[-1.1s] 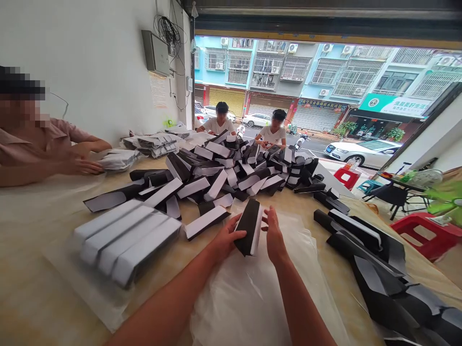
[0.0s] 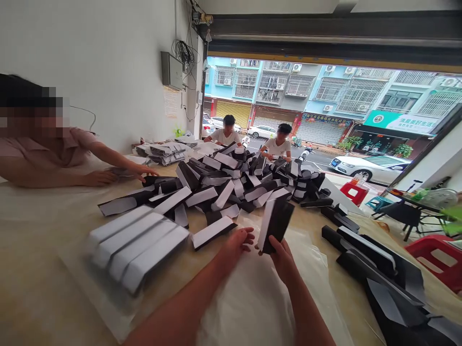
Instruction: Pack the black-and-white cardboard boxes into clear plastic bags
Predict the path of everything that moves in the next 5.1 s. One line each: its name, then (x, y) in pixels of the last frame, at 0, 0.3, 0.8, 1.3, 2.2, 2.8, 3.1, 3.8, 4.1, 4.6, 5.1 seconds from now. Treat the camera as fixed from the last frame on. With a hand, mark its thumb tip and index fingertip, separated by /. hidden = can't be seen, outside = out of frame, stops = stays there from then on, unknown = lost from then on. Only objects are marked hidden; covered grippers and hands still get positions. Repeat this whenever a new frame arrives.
black-and-white nested cardboard box pieces: (275, 225) (252, 231) (254, 236) (258, 237) (258, 238) (258, 239) (259, 238) (256, 239) (253, 241) stops
left hand: (245, 230)/(253, 230) (252, 236)/(251, 229) (254, 239)/(253, 232) (258, 244)/(256, 233) (257, 244)/(252, 230) (257, 244)/(253, 231) (259, 253)/(256, 230) (257, 242)/(259, 235) (248, 230)/(257, 237) (254, 237)/(255, 235) (254, 238)/(254, 236)
right hand: (269, 235)/(263, 232) (256, 241)/(254, 227) (268, 240)/(260, 232) (270, 247)/(269, 236) (264, 252)/(266, 238) (266, 251)/(266, 239) (268, 250)/(266, 238) (262, 255)/(264, 239) (259, 256)/(261, 240) stops

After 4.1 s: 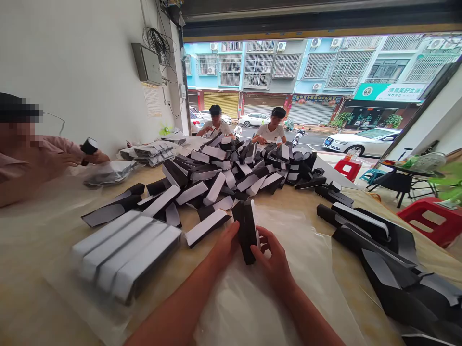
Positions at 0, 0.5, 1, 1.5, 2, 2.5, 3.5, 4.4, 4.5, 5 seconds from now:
black-and-white nested cardboard box pieces: (246, 231) (245, 230) (245, 231) (246, 229) (251, 226) (253, 227) (256, 227) (251, 230) stops
left hand: (239, 221)/(250, 226) (246, 228)/(248, 225) (246, 228)/(247, 226) (244, 226)/(247, 224) (251, 238)/(250, 220) (251, 238)/(249, 218) (245, 228)/(241, 217) (252, 229)/(247, 238) (252, 229)/(246, 239) (261, 240)/(253, 231)
right hand: (254, 245)/(255, 229) (255, 243)/(254, 227) (254, 245)/(254, 229) (250, 249)/(254, 227) (255, 243)/(260, 225) (262, 239)/(261, 225) (273, 239)/(268, 226) (266, 244)/(261, 228) stops

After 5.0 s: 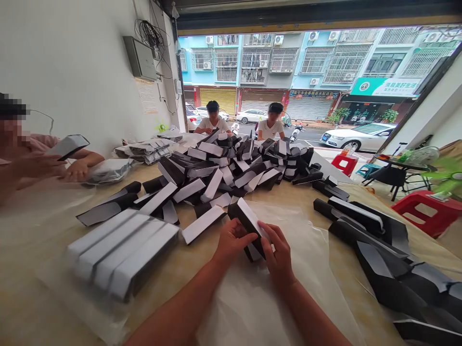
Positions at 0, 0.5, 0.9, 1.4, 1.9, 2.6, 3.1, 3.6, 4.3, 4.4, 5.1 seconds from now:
black-and-white nested cardboard box pieces: (248, 228) (247, 227) (245, 226) (244, 227) (243, 229) (242, 228) (243, 226) (245, 231) (262, 225) (260, 224) (246, 226)
left hand: (258, 235)/(250, 227) (255, 230)/(248, 225) (264, 243)/(258, 236) (260, 235)/(255, 242) (266, 246)/(262, 241) (264, 244)/(262, 240) (261, 239)/(254, 236) (223, 214)/(222, 215) (250, 218)/(240, 209) (259, 223)/(251, 213) (245, 221)/(245, 218)
right hand: (264, 237)/(258, 223) (262, 237)/(256, 224) (267, 235)/(257, 223) (267, 235)/(257, 224) (269, 235)/(257, 224) (267, 236)/(255, 223) (269, 234)/(258, 221) (265, 234)/(258, 221) (271, 227)/(273, 217) (275, 228)/(272, 217) (258, 237)/(258, 218)

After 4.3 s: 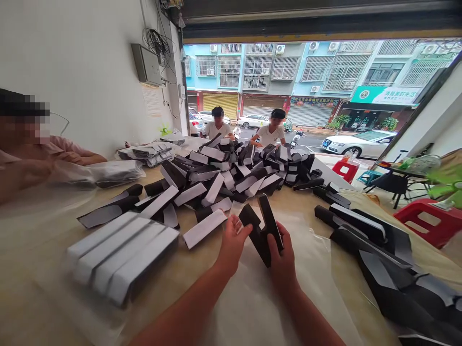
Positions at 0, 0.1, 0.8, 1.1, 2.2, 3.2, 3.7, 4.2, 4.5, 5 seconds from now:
black-and-white nested cardboard box pieces: (263, 231) (261, 231) (248, 232) (246, 233) (244, 233) (243, 233) (243, 236) (248, 252) (254, 229) (257, 224)
left hand: (251, 224)/(242, 215) (260, 229)/(252, 219) (246, 227)/(246, 223) (249, 230)/(246, 225) (246, 230)/(247, 228) (241, 225)/(242, 227) (240, 222)/(246, 226) (242, 223)/(252, 230) (237, 222)/(247, 229) (255, 236)/(247, 238)
right hand: (272, 234)/(274, 223) (276, 234)/(273, 223) (259, 244)/(259, 224) (255, 245)/(256, 226) (253, 251)/(254, 226) (250, 253)/(251, 229) (266, 244)/(263, 226) (265, 246)/(265, 242) (266, 246)/(272, 231) (271, 241)/(269, 236)

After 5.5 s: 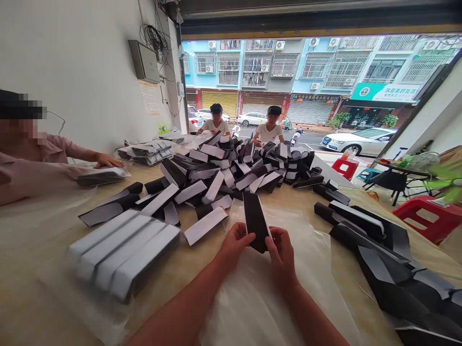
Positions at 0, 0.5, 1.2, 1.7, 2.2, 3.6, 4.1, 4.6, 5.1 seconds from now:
black-and-white nested cardboard box pieces: (256, 222) (255, 222) (256, 222) (256, 223) (255, 223) (272, 216) (284, 206) (273, 218) (287, 205)
clear plastic bag: (261, 282) (261, 282) (261, 282) (261, 282) (261, 282) (261, 282) (265, 282) (269, 288) (269, 270)
left hand: (256, 233)/(249, 232) (258, 237)/(246, 232) (258, 238)/(247, 233) (259, 240)/(247, 233) (258, 238)/(248, 232) (259, 235)/(260, 228) (251, 245)/(244, 225) (281, 279)/(271, 245) (274, 323)/(268, 265)
right hand: (268, 237)/(269, 232) (265, 236)/(266, 236) (265, 236)/(266, 236) (266, 236)/(267, 236) (266, 236)/(268, 234) (270, 230)/(279, 221) (283, 216)/(290, 207) (276, 229)/(281, 217) (289, 211)/(294, 207)

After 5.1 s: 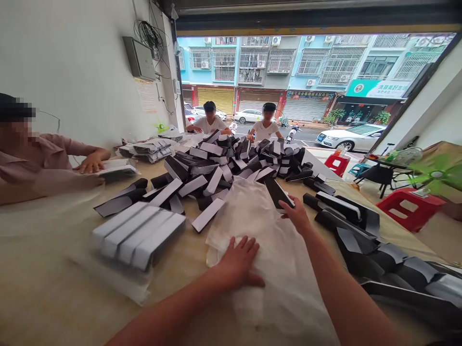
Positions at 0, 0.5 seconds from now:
black-and-white nested cardboard box pieces: (279, 195) (275, 214)
left hand: (266, 286)/(262, 245) (260, 273)/(257, 249)
right hand: (280, 200)/(285, 197) (277, 222)/(283, 213)

